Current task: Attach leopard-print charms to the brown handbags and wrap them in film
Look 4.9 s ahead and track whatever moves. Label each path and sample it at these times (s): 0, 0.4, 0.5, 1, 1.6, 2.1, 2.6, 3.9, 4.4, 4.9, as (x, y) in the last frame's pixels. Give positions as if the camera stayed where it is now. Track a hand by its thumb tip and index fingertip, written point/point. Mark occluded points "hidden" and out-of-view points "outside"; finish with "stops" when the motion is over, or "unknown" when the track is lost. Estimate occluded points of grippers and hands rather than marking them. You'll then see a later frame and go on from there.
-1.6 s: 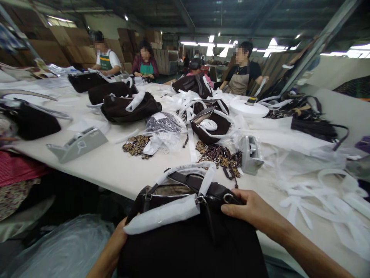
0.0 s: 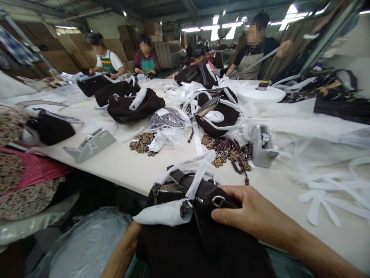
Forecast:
dark brown handbag with white-wrapped handles: (194, 236) (198, 226) (199, 220) (198, 222) (205, 220) (212, 223) (215, 228) (212, 231) (207, 215) (207, 201)
charm in white film sleeve: (164, 214) (171, 201) (174, 197) (173, 199) (184, 194) (172, 199) (175, 201) (172, 207) (169, 209) (202, 206)
right hand: (214, 213)/(219, 214) (229, 191)/(229, 180) (224, 195)/(221, 192) (208, 184)/(206, 186) (214, 188)/(209, 190) (219, 193)/(216, 194) (226, 205)/(221, 209) (221, 197)/(221, 202) (255, 181)/(253, 183) (301, 181)/(294, 175)

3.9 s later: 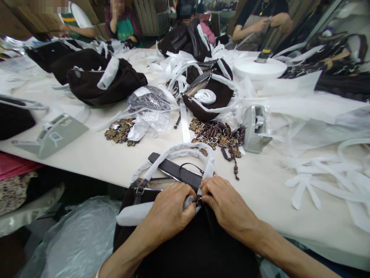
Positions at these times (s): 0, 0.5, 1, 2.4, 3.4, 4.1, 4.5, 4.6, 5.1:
dark brown handbag with white-wrapped handles: (191, 236) (188, 215) (190, 198) (197, 224) (181, 239) (184, 236) stops
charm in white film sleeve: (145, 213) (142, 214) (183, 205) (174, 210) (138, 213) (141, 213) (142, 212) (143, 211) (145, 211)
left hand: (190, 203)/(194, 201) (190, 202)/(195, 205) (196, 202)/(195, 201) (217, 164)/(215, 172) (192, 211)/(193, 201) (193, 199)/(194, 196) (194, 200)/(197, 196) (194, 200)/(196, 197) (196, 202)/(196, 201)
right hand: (204, 194)/(204, 200) (244, 173)/(241, 175) (290, 168)/(284, 161) (256, 171)/(251, 173) (254, 179)/(253, 174) (212, 196)/(207, 198) (206, 195)/(204, 193) (205, 195)/(204, 193) (209, 194)/(206, 193)

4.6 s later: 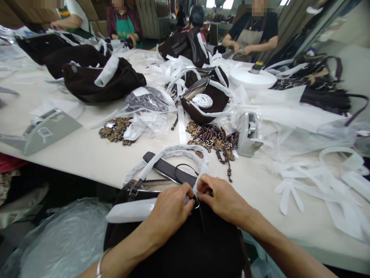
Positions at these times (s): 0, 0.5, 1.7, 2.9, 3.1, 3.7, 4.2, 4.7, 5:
left hand: (190, 200)/(192, 197) (192, 202)/(192, 201) (190, 204)/(194, 204) (192, 203)/(190, 201) (192, 201)/(192, 200) (193, 193)/(195, 197) (199, 196)/(198, 197) (187, 208)/(192, 201) (184, 208)/(194, 203)
right hand: (201, 195)/(200, 193) (204, 194)/(201, 193) (204, 200)/(194, 191) (204, 202)/(195, 200) (204, 202)/(195, 201) (203, 198)/(198, 195) (202, 196)/(203, 199) (197, 210)/(197, 213) (197, 209)/(197, 215)

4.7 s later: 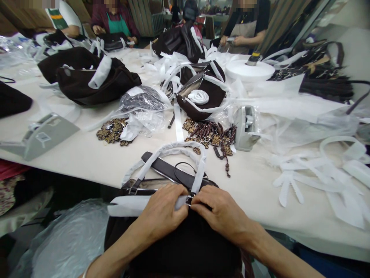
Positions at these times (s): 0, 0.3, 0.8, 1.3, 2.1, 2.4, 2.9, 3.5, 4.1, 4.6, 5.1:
charm in white film sleeve: (138, 205) (138, 206) (136, 207) (135, 210) (135, 212) (134, 215) (134, 225) (135, 232) (136, 234) stops
left hand: (183, 204)/(188, 198) (180, 205)/(189, 199) (175, 203)/(185, 200) (183, 209)/(182, 203) (180, 209)/(184, 204) (183, 202)/(191, 202) (182, 204)/(182, 204) (181, 209)/(182, 208) (181, 213)/(182, 211) stops
right hand: (193, 206)/(193, 209) (193, 205)/(194, 211) (195, 203)/(192, 207) (196, 203)/(192, 206) (198, 210)/(194, 216) (200, 210)/(195, 213) (196, 209)/(192, 214) (195, 211)/(195, 221) (195, 213)/(197, 223) (197, 215)/(197, 224) (197, 212)/(197, 220)

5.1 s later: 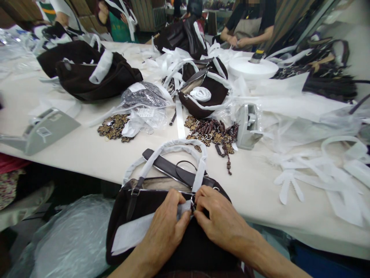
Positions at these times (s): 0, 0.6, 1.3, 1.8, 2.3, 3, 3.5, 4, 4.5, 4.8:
dark brown handbag with white-wrapped handles: (182, 230) (183, 230) (183, 231) (176, 227) (174, 227) (174, 226) (172, 224) stops
charm in white film sleeve: (140, 231) (138, 231) (133, 233) (137, 243) (135, 242) (136, 241) (136, 239) stops
left hand: (184, 210)/(185, 207) (189, 207)/(185, 209) (184, 215)/(183, 209) (176, 225)/(180, 224) (178, 228)/(184, 230) (177, 227)/(181, 232) (178, 227)/(182, 232) (177, 226)/(182, 226) (180, 228)/(184, 230) (183, 224)/(182, 229)
right hand: (199, 208)/(200, 216) (197, 207)/(198, 214) (193, 211)/(192, 215) (194, 214)/(192, 222) (195, 217)/(193, 224) (190, 223)/(182, 221) (195, 215)/(192, 218) (194, 211)/(187, 210) (192, 211)/(187, 218) (191, 207)/(189, 210)

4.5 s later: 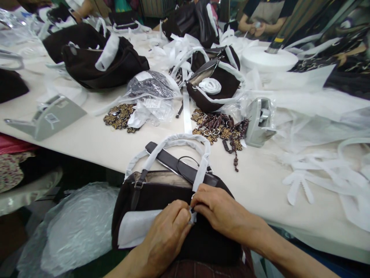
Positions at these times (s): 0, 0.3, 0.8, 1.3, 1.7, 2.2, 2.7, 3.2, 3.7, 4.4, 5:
charm in white film sleeve: (143, 227) (142, 227) (143, 226) (143, 227) (142, 226) (144, 226) (142, 228) (142, 226) (141, 213) stops
left hand: (185, 220)/(190, 223) (189, 218)/(188, 222) (188, 216)/(192, 214) (186, 215)/(191, 215) (188, 215)/(191, 215) (194, 216)/(196, 216) (191, 216)/(196, 213) (191, 214)/(194, 213) (203, 191)/(206, 193) (209, 187)/(208, 195) (206, 187)/(206, 196)
right hand: (198, 205)/(193, 211) (198, 202)/(195, 204) (203, 208)/(200, 212) (201, 207)/(198, 214) (201, 210)/(199, 212) (200, 211)/(198, 208) (199, 209)/(194, 212) (200, 208)/(197, 212) (202, 184)/(206, 186) (212, 175)/(211, 168) (210, 177)/(206, 175)

